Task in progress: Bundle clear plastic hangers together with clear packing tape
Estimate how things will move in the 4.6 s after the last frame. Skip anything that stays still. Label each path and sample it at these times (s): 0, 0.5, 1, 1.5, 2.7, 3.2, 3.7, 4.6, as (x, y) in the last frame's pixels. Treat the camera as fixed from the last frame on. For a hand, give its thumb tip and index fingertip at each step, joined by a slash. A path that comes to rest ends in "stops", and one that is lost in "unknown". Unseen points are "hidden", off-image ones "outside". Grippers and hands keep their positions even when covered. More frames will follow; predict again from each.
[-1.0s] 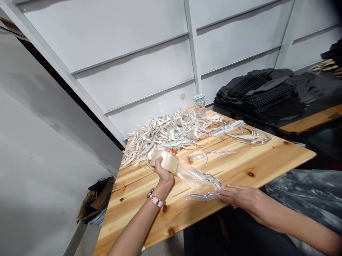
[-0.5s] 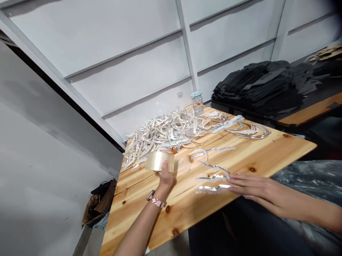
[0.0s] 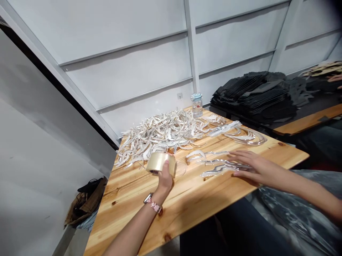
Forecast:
roll of clear packing tape: (161, 164) (163, 164) hidden hidden (172, 161) (176, 162) (183, 163) (180, 154)
bundle of shiny clear plastic hangers: (223, 167) (255, 204) (221, 129) (213, 129) (226, 125) stops
right hand: (234, 178)/(224, 163) (249, 196)/(237, 189) (223, 124)/(222, 126) (217, 128)/(216, 126) (189, 166)/(188, 160) (197, 167)/(199, 168) (175, 152)/(178, 154) (173, 131)/(171, 141)

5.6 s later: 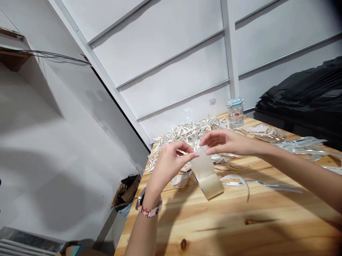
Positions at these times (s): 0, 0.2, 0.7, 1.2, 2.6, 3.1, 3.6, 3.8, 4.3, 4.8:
roll of clear packing tape: (210, 183) (209, 181) (211, 187) (213, 190) (214, 192) (207, 171) (206, 172) stops
left hand: (200, 154)/(194, 156) (199, 151)/(193, 154) (203, 164)/(199, 172) (204, 163)/(196, 166) (203, 176)/(199, 178) (201, 159)/(199, 153) (203, 160)/(203, 158) (201, 160)/(203, 157) (201, 160)/(200, 158) (206, 167)/(202, 159)
right hand: (207, 154)/(200, 146) (204, 154)/(198, 146) (210, 168)/(209, 167) (201, 163)/(208, 165) (197, 168)/(198, 171) (199, 152)/(197, 138) (200, 156)/(198, 140) (202, 155)/(198, 140) (201, 159)/(195, 146) (202, 159)/(196, 148)

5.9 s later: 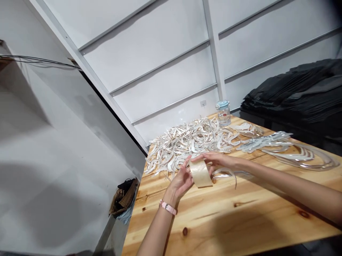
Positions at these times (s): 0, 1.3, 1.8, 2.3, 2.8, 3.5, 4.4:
roll of clear packing tape: (200, 174) (191, 168) (187, 170) (192, 174) (187, 178) stops
curved white plastic hanger strips: (227, 171) (224, 155) (221, 155) (218, 154) (207, 159) (213, 154) (210, 153)
left hand: (184, 166)/(192, 157) (179, 165)/(185, 158) (178, 164)/(183, 157) (185, 166)/(191, 162) (191, 170)/(195, 169) (174, 186)/(171, 188) (205, 160)/(194, 155)
right hand: (202, 155)/(193, 161) (223, 155)/(220, 153) (229, 161)/(219, 156) (221, 156)/(220, 156) (205, 165)/(209, 162) (208, 159)/(214, 165) (211, 159)/(210, 158)

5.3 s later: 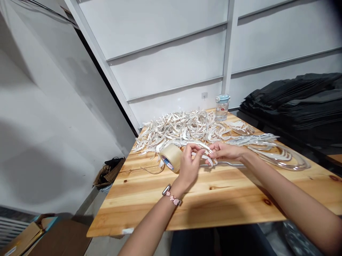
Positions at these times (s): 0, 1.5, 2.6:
curved white plastic hanger strips: (205, 154) (201, 142) (191, 138)
left hand: (203, 150)/(200, 151) (203, 148)/(200, 149) (198, 146)/(197, 143)
right hand: (210, 158)/(204, 158) (217, 128)/(220, 128) (200, 145)/(199, 136)

